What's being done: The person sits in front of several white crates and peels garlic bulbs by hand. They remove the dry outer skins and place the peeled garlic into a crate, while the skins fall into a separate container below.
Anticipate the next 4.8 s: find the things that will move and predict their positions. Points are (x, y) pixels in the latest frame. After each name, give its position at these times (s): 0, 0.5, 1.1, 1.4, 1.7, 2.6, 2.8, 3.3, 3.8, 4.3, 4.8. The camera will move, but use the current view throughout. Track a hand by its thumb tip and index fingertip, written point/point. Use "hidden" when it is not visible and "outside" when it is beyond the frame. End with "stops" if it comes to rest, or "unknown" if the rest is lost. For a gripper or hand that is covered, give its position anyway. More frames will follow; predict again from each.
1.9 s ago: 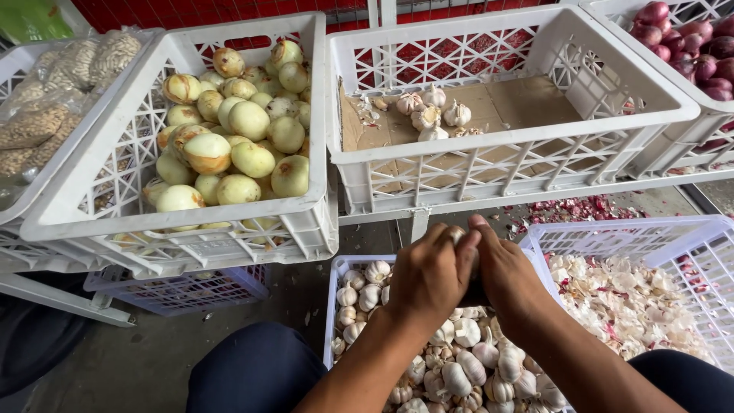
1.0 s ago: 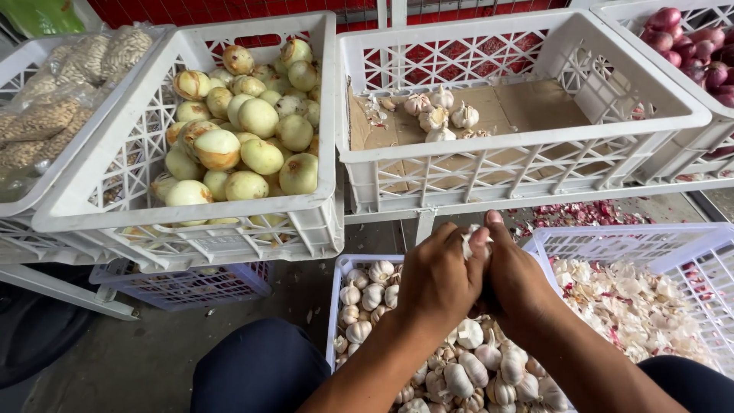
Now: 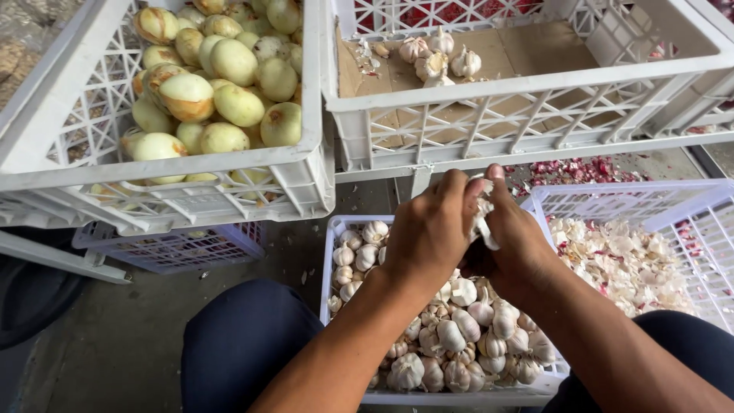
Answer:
pinkish garlic bulb with exposed cloves: (482, 213) (475, 220) (472, 212) (480, 219) (599, 194) (700, 159) (655, 156) (586, 168) (526, 179) (531, 170) (530, 181)
left hand: (477, 184)/(464, 194) (443, 163)/(457, 200) (460, 175)/(454, 190) (469, 176)/(458, 203) (517, 178)/(508, 212) (610, 249)/(608, 252) (597, 193)/(585, 207) (515, 155)/(519, 175) (502, 142)/(510, 175) (541, 162)/(524, 168) (516, 149)/(514, 171)
right hand: (505, 171)/(487, 211) (514, 177)/(464, 211) (502, 176)/(453, 198) (483, 178)/(457, 206) (557, 190)/(597, 209) (649, 157)/(687, 179) (627, 134)/(641, 183) (534, 142)/(509, 207) (567, 144)/(523, 199) (553, 154)/(534, 177) (553, 159)/(530, 182)

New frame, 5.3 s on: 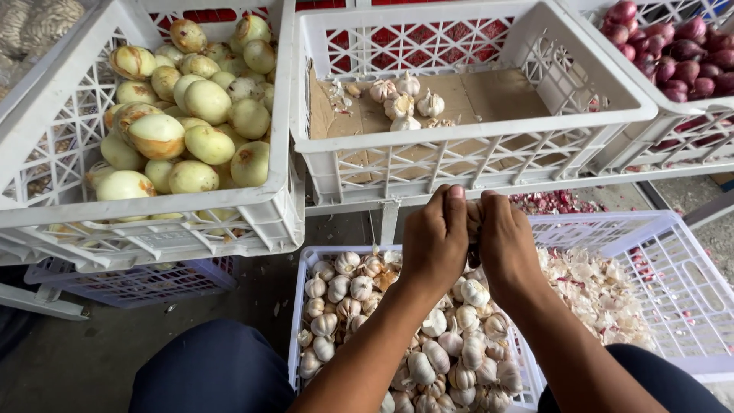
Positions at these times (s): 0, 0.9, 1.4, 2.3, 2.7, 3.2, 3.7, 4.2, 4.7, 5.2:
pinkish garlic bulb with exposed cloves: (474, 218) (464, 217) (469, 221) (474, 217) (468, 223) (460, 222) (458, 215) (464, 228) (463, 217) (483, 210)
left hand: (460, 188)/(468, 213) (431, 196)/(451, 205) (458, 189)/(461, 214) (464, 191)/(458, 235) (453, 189)/(438, 228) (433, 182)/(442, 228) (440, 182)/(442, 195) (447, 186)/(442, 194) (437, 187)/(435, 185) (401, 184)/(425, 206)
right hand: (494, 190)/(472, 223) (491, 184)/(463, 209) (493, 188)/(476, 213) (487, 184)/(474, 214) (497, 185)/(462, 208) (513, 180)/(452, 234) (480, 194)/(452, 221) (481, 197)/(447, 233) (485, 174)/(436, 224) (508, 176)/(455, 196)

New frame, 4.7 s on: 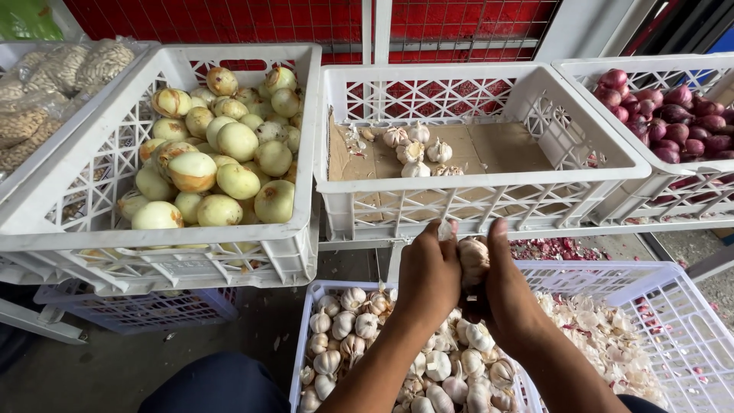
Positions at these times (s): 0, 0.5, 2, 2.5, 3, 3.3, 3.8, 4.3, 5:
pinkish garlic bulb with exposed cloves: (473, 259) (492, 254) hidden (362, 152) stops
smooth white garlic bulb: hidden hidden hidden hidden hidden hidden hidden (432, 303) (446, 248)
left hand: (452, 231)/(449, 228) (416, 226)/(438, 247) (469, 253)/(471, 294) (516, 292)/(544, 314) (464, 344)/(455, 336) (369, 359)/(378, 346) (394, 348)/(382, 332) (437, 337)/(412, 299) (428, 262)/(429, 225)
right hand: (498, 222)/(450, 266) (520, 225)/(468, 240) (514, 173)/(510, 161) (701, 157)/(664, 185) (544, 232)/(545, 237) (455, 332)/(466, 330) (437, 368)/(451, 363) (442, 290)/(448, 292) (466, 232)/(439, 236)

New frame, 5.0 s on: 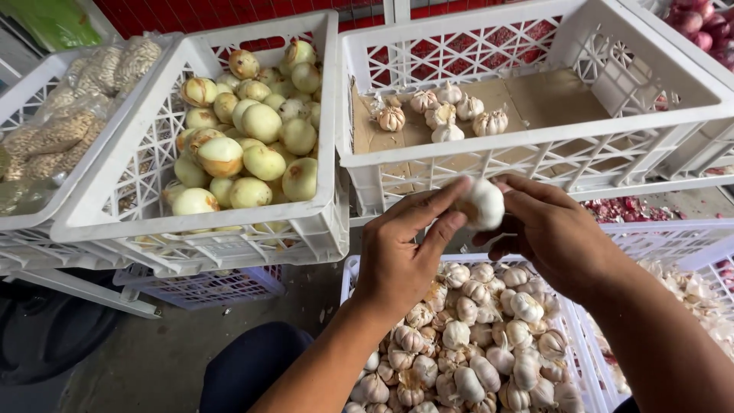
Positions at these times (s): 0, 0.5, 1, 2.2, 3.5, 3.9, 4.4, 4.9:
smooth white garlic bulb: (482, 204) (486, 217) (525, 97) (403, 154) (485, 106) (477, 108) hidden hidden
left hand: (462, 219)/(460, 180) (441, 207)/(444, 214) (466, 250)/(463, 253) (401, 188)/(385, 134) (467, 244)/(462, 231) (470, 243)/(467, 238) (461, 261)/(456, 249) (424, 301)/(421, 297)
right hand: (503, 186)/(474, 195) (511, 176)/(483, 186) (504, 95)/(509, 81) (410, 167)/(406, 133) (463, 135)/(494, 91) (474, 139)/(486, 96) (483, 164)/(477, 132) (450, 254)/(450, 251)

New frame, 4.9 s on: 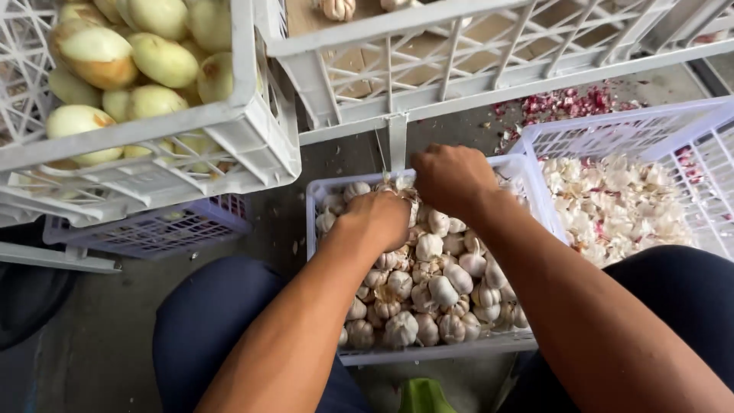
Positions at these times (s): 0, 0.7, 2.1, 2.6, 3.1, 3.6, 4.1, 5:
garlic bulb with a thin dry stalk: hidden (437, 198) (462, 172) (469, 170) (488, 157) (695, 105) (619, 106) (461, 138)
left hand: (394, 228)/(391, 224) (398, 208)/(397, 187) (436, 158)/(429, 192) (433, 158)/(434, 192) (412, 150)/(407, 176) (526, 168)/(528, 161) (519, 184)/(499, 188) (441, 119)/(450, 98)
right hand: (420, 175)/(420, 172) (436, 190)/(423, 178) (478, 108)/(450, 163) (477, 110)/(443, 160) (497, 105)/(457, 138) outside/(680, 57) (657, 38)/(596, 63) (508, 79)/(431, 109)

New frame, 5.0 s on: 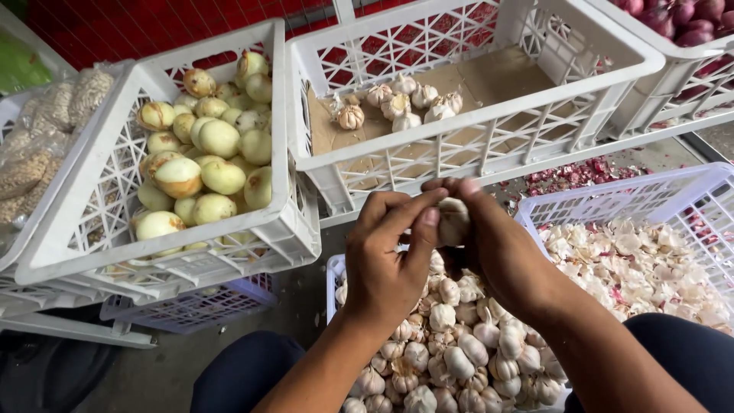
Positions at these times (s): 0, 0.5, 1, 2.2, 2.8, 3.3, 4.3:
garlic bulb with a thin dry stalk: (452, 221) (434, 222) (425, 231) (404, 232) (416, 225) (427, 219) (428, 218)
left hand: (432, 211)/(439, 193) (440, 215)/(432, 217) (394, 201)/(428, 228) (380, 213)/(413, 212) (400, 197)/(415, 205) (410, 204)/(427, 188) (425, 213)/(431, 203)
right hand: (482, 178)/(430, 196) (445, 185)/(421, 201) (439, 200)/(429, 216) (409, 207)/(387, 216) (422, 202)/(405, 205) (447, 191)/(412, 199) (453, 187)/(414, 197)

